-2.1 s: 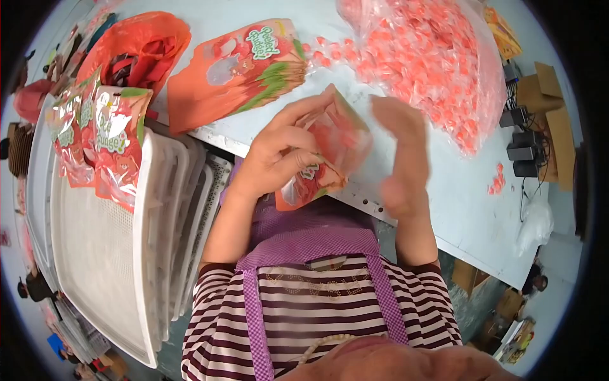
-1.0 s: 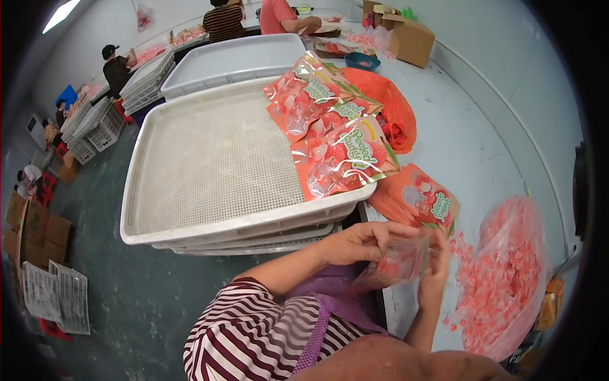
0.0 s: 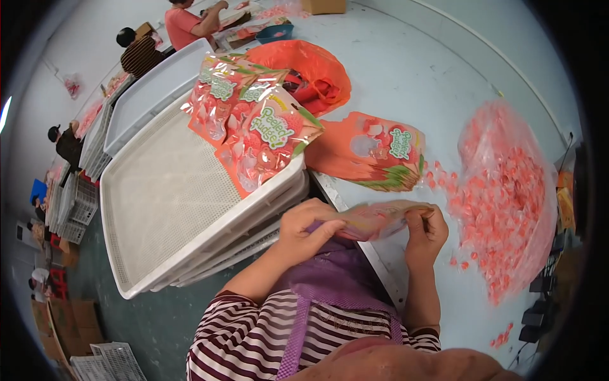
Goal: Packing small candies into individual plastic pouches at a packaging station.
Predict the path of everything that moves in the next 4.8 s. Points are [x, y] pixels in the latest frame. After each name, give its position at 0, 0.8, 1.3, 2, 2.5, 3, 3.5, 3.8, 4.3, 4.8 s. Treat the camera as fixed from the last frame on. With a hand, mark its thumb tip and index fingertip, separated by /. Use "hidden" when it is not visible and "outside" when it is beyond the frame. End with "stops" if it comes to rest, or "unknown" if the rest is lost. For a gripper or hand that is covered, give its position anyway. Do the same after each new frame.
filled orange candy pouch: [373, 221] [356, 224] [349, 259] [334, 263] [315, 216] [233, 117] [236, 114] [234, 124] [243, 123] [243, 123]
left hand: [340, 225]/[341, 219] [337, 225]/[341, 213] [339, 264]/[351, 242] [307, 270]/[309, 248] [296, 243]/[300, 247] [226, 163]/[216, 129] [222, 164]/[210, 142] [218, 166]/[207, 139] [293, 229]/[301, 179] [369, 188]/[375, 161]
right hand: [409, 211]/[407, 215] [397, 207]/[406, 188] [376, 252]/[379, 251] [378, 258]/[371, 250] [427, 219]/[434, 201] [432, 207]/[429, 199] [364, 212]/[367, 200] [365, 212]/[367, 201] [383, 195]/[387, 194] [424, 183]/[420, 179]

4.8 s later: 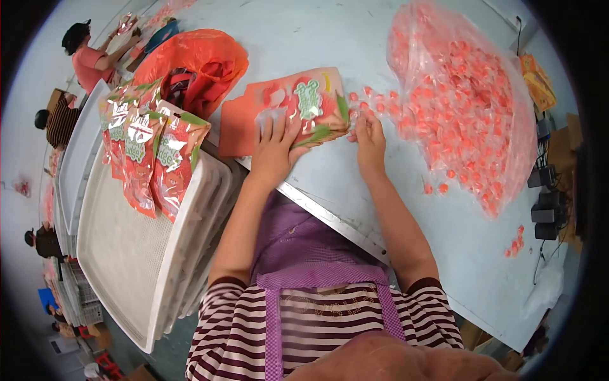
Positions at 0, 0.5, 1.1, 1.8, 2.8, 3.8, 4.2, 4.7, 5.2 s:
orange Peeled Fudge pouch: [297, 103] [298, 119] [297, 117] [296, 122] [278, 151] [278, 151] [275, 149] stops
bunch of wrapped pink candies: hidden hidden [371, 104] [371, 104] [371, 104] [381, 109] [392, 180] [394, 185] [397, 184]
left hand: [302, 148]/[297, 118] [301, 171]/[296, 142] [302, 171]/[300, 144] [299, 170]/[297, 146] [287, 188]/[304, 179] [303, 152]/[292, 155] [299, 149]/[293, 148] [296, 148]/[294, 144] [296, 147]/[295, 142]
right hand: [360, 117]/[355, 115] [336, 128]/[344, 128] [339, 130]/[347, 135] [334, 132]/[336, 138] [311, 167]/[328, 169] [348, 107]/[355, 95] [379, 187]/[372, 170] [389, 230]/[406, 208] [397, 236]/[406, 220]

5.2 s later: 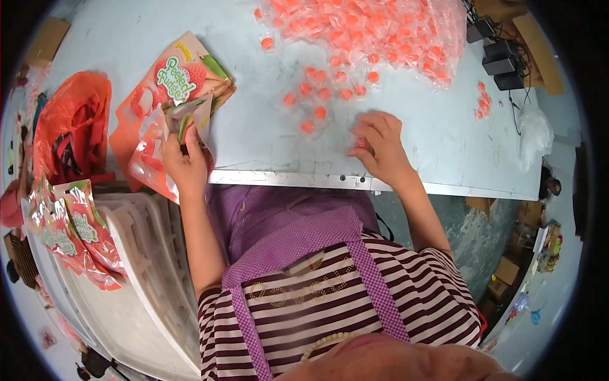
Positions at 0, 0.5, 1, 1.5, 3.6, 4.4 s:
bunch of wrapped pink candies: [320, 98] [325, 96] [327, 101] [331, 106] [326, 113] [320, 117]
right hand: [351, 152]/[351, 131] [326, 150]/[319, 135] [348, 119]/[348, 104] [347, 100]/[343, 78] [329, 99]/[326, 72] [332, 92]/[330, 66]

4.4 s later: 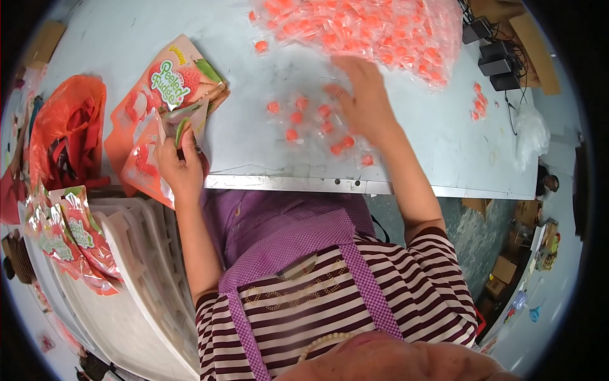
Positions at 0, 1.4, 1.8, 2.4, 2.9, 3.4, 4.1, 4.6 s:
orange Peeled Fudge pouch: [164, 150] [164, 150] [165, 149] [165, 149] [164, 150] [167, 153] [173, 151] [208, 156]
bunch of wrapped pink candies: [314, 120] [321, 123] [321, 123] [321, 123] [317, 123] [313, 125] [311, 123] [301, 119]
left hand: [187, 130]/[183, 130] [186, 132]/[185, 126] [187, 132]/[183, 130] [186, 132]/[181, 131] [186, 132]/[182, 131] [180, 137]/[173, 132] [183, 137]/[181, 133] [233, 161]/[231, 154]
right hand: [325, 95]/[324, 68] [358, 74]/[365, 65] [370, 98]/[372, 92] [361, 156]/[357, 105] [336, 177]/[328, 118] [343, 168]/[335, 121] [336, 163]/[332, 142] [353, 135]/[364, 130]

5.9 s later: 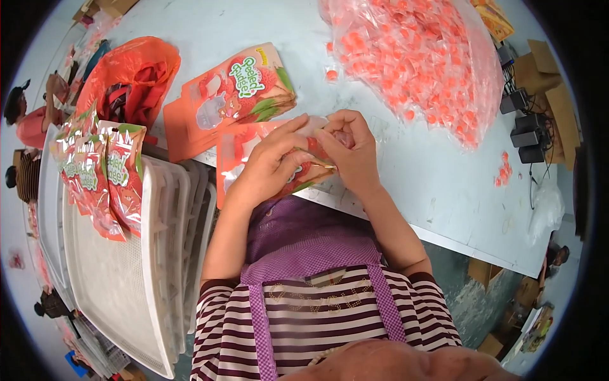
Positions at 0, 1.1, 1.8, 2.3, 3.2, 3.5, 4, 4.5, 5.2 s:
orange Peeled Fudge pouch: [271, 160] [278, 159] [276, 154] [278, 153] [273, 145] [273, 146] [272, 155] [274, 168] [260, 178]
bunch of wrapped pink candies: [335, 138] [327, 138] [326, 134] [336, 140] [329, 142] [333, 123] [316, 133] hidden hidden
left hand: [305, 156]/[306, 147] [317, 154]/[318, 146] [306, 145]/[306, 134] [302, 144]/[303, 135] [292, 145]/[292, 136] [298, 147]/[302, 139] [305, 147]/[308, 139] [301, 161]/[304, 151] [272, 160]/[272, 161]
right hand: [320, 134]/[328, 127] [320, 116]/[319, 110] [322, 118]/[313, 92] [346, 126]/[347, 107] [333, 152]/[341, 146] [360, 90]/[352, 94] [321, 117]/[319, 118] [289, 163]/[272, 129] [273, 208]/[270, 159]

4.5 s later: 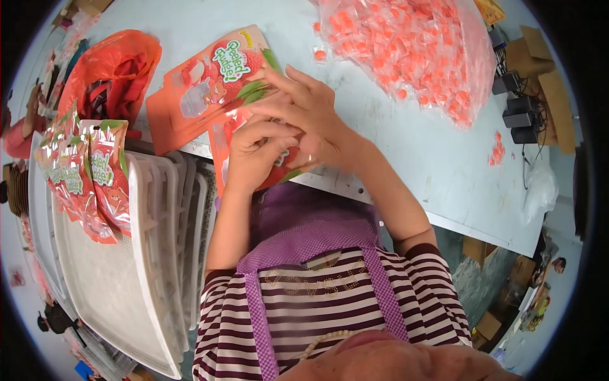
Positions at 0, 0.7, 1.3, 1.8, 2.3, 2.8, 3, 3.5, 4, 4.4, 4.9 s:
orange Peeled Fudge pouch: [265, 152] [251, 164] [210, 147] [292, 141] [301, 143] [295, 179] [286, 192] [266, 142] [276, 144] [279, 158] [292, 213]
bunch of wrapped pink candies: hidden hidden [208, 143] [286, 134] [310, 128] [292, 174] [282, 196] [267, 153] hidden hidden hidden
left hand: [293, 144]/[295, 133] [263, 144]/[263, 145] [175, 161]/[172, 153] [280, 160]/[277, 151] [297, 144]/[298, 132] [274, 194]/[276, 180] [230, 204]/[244, 188] [248, 170]/[239, 154] [238, 162]/[225, 149] [246, 164]/[239, 154] [286, 217]/[276, 198]
right hand: [281, 146]/[261, 111] [267, 195]/[260, 143] [310, 129]/[299, 116] [342, 159]/[344, 141] [361, 148]/[336, 93] [339, 228]/[320, 189] [306, 176]/[300, 130] [305, 116]/[307, 111] [318, 101]/[315, 98] [317, 130]/[316, 122] [317, 178]/[306, 180]

